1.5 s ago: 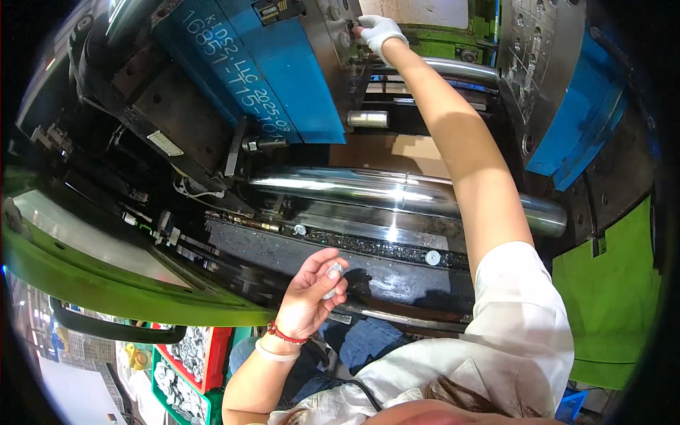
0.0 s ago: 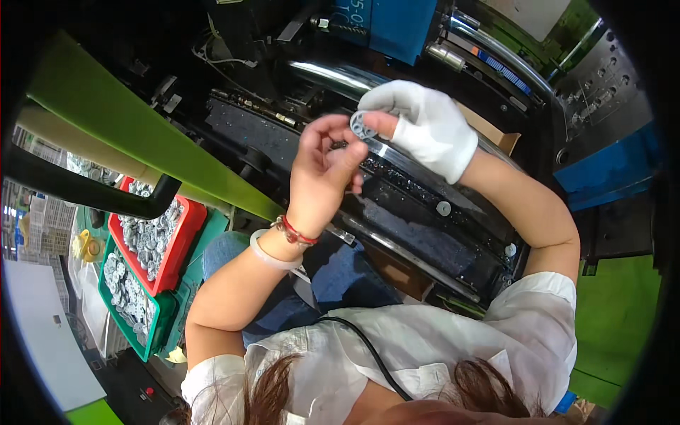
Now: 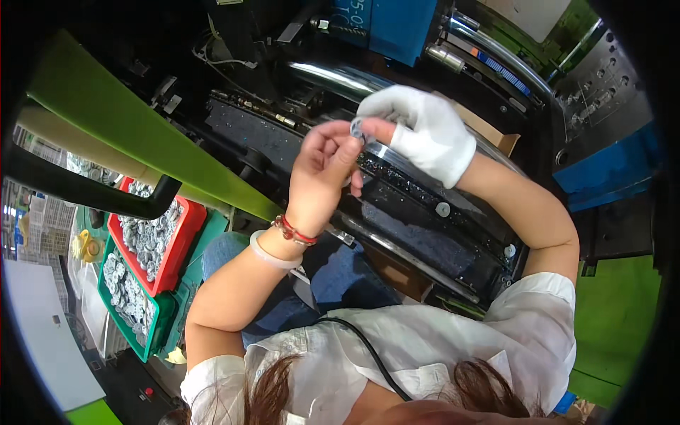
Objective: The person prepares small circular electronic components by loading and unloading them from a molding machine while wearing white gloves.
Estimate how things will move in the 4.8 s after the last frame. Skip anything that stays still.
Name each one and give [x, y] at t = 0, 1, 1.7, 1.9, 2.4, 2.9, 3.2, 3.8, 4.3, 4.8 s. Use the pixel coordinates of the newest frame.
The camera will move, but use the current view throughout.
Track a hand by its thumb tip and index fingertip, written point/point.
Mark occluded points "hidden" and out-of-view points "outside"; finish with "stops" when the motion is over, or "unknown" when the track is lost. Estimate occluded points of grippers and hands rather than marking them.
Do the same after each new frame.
small grey spoked disc: [359, 130] outside outside hidden hidden hidden hidden hidden hidden hidden
small grey spoked disc: hidden [345, 195] [352, 201] [352, 200] [350, 167] [347, 130] [348, 127] outside outside hidden
left hand: [360, 147]/[350, 125] [351, 151]/[371, 148] [361, 159]/[378, 156] [363, 160]/[380, 157] [361, 166]/[352, 131] [363, 158]/[331, 108] [336, 133]/[345, 126] [349, 148]/[360, 148] [353, 148]/[360, 144] [358, 154]/[363, 149]
right hand: [364, 129]/[364, 116] outside outside outside outside [354, 130]/[350, 128] [359, 131]/[350, 110] outside outside outside

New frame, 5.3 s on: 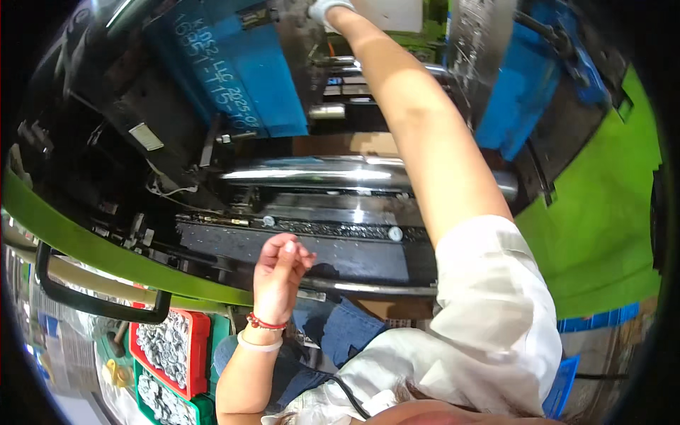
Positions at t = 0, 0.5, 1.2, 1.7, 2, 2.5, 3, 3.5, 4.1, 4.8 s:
flat grey disc with holes: hidden hidden hidden hidden [182, 377] [274, 332] [279, 298] [325, 69] [319, 68] hidden
flat grey disc with holes: hidden hidden hidden hidden hidden [275, 370] [283, 353] [293, 306] [293, 288] [300, 285]
left hand: [288, 248]/[292, 241] [261, 289]/[267, 274] [173, 397]/[167, 401] [163, 395]/[160, 395] [173, 382]/[170, 373] [268, 349]/[275, 339] [270, 323]/[289, 322] [295, 281]/[302, 277] [295, 263]/[302, 260] [302, 258]/[309, 257]
right hand: [310, 5]/outside [385, 135]/[376, 144] [353, 306]/[372, 312] [360, 291]/[376, 297] [293, 342]/[294, 329] [285, 337]/[281, 316] [291, 312]/[276, 258] [319, 71]/[324, 62] [318, 68]/[319, 62] [321, 70]/[318, 62]

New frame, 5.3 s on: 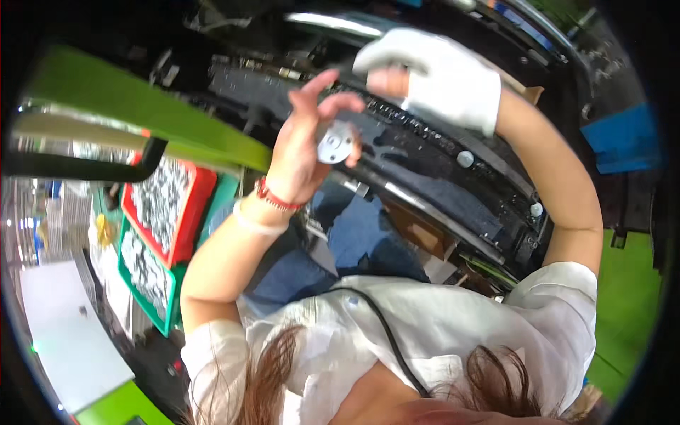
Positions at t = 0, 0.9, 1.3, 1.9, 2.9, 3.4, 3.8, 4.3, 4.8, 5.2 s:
flat grey disc with holes: [336, 142] [351, 97] [357, 94] [360, 110] outside outside hidden hidden hidden hidden
left hand: [289, 93]/[336, 79] [340, 110]/[336, 90] [337, 105]/[343, 85] [342, 121]/[353, 101] [352, 134]/[364, 107] [358, 136]/[371, 111] unknown
right hand: [378, 77]/[372, 59] [364, 119]/[350, 76] [369, 119]/[352, 69] [379, 131]/[359, 78] outside outside outside outside [476, 96]/[468, 74] [454, 346]/[462, 346]

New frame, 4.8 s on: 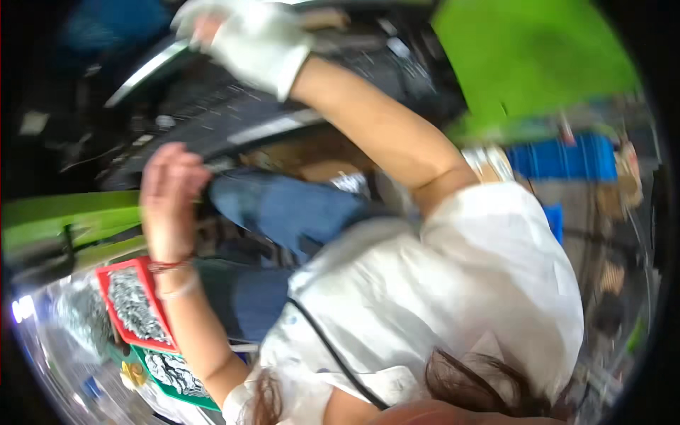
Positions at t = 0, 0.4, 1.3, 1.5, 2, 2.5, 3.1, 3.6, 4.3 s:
blue and yellow mallet: hidden [478, 221] [361, 193] [270, 206] [228, 178] outside hidden hidden hidden
left hand: [179, 166]/[178, 146] [160, 185]/[168, 162] [229, 198]/[232, 153] [216, 189]/[214, 174] [165, 163]/[151, 157] [205, 167]/[176, 138] [206, 193]/[191, 170] [208, 192]/[200, 170] [218, 196]/[211, 174]
right hand: [200, 29]/[191, 24] [466, 233]/[474, 228] [390, 233]/[390, 220] [322, 232]/[320, 226] [300, 204]/[319, 196] outside/[262, 8] outside outside outside

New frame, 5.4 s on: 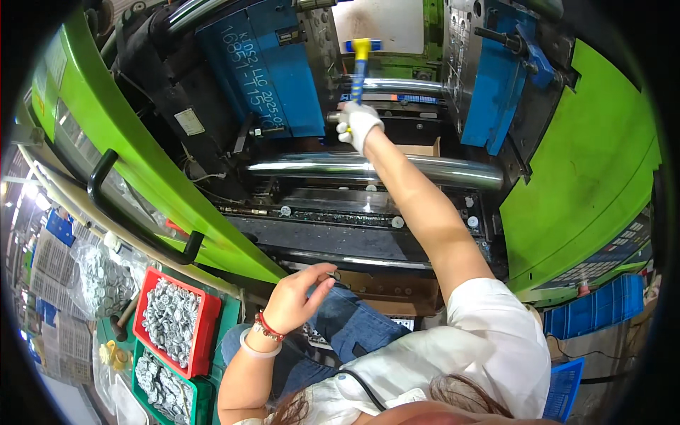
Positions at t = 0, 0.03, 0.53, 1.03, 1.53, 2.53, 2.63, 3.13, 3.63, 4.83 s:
blue and yellow mallet: [359, 76] [371, 73] [401, 67] [414, 80] [386, 90] [356, 72] [376, 68] [400, 71] [385, 69] [397, 54]
right hand: [342, 105]/[345, 110] [349, 102]/[350, 107] [363, 90]/[361, 99] [370, 103]/[365, 109] [356, 117]/[354, 122] [344, 87]/[348, 91] [362, 80]/[364, 85] [371, 88]/[367, 95] [360, 90]/[359, 94] [362, 73]/[362, 79]

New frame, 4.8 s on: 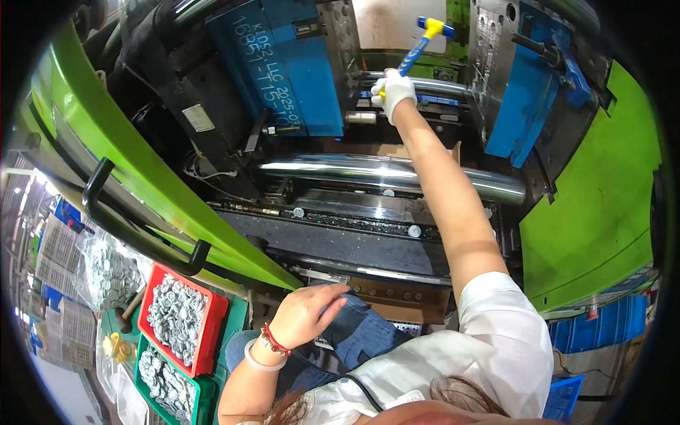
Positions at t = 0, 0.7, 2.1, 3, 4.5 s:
blue and yellow mallet: [414, 53] [370, 32] [424, 47] [405, 91] [453, 330]
right hand: [377, 72]/[377, 79] [363, 58]/[365, 63] [393, 62]/[390, 67] [385, 98]/[388, 103] [447, 335]/[449, 323]

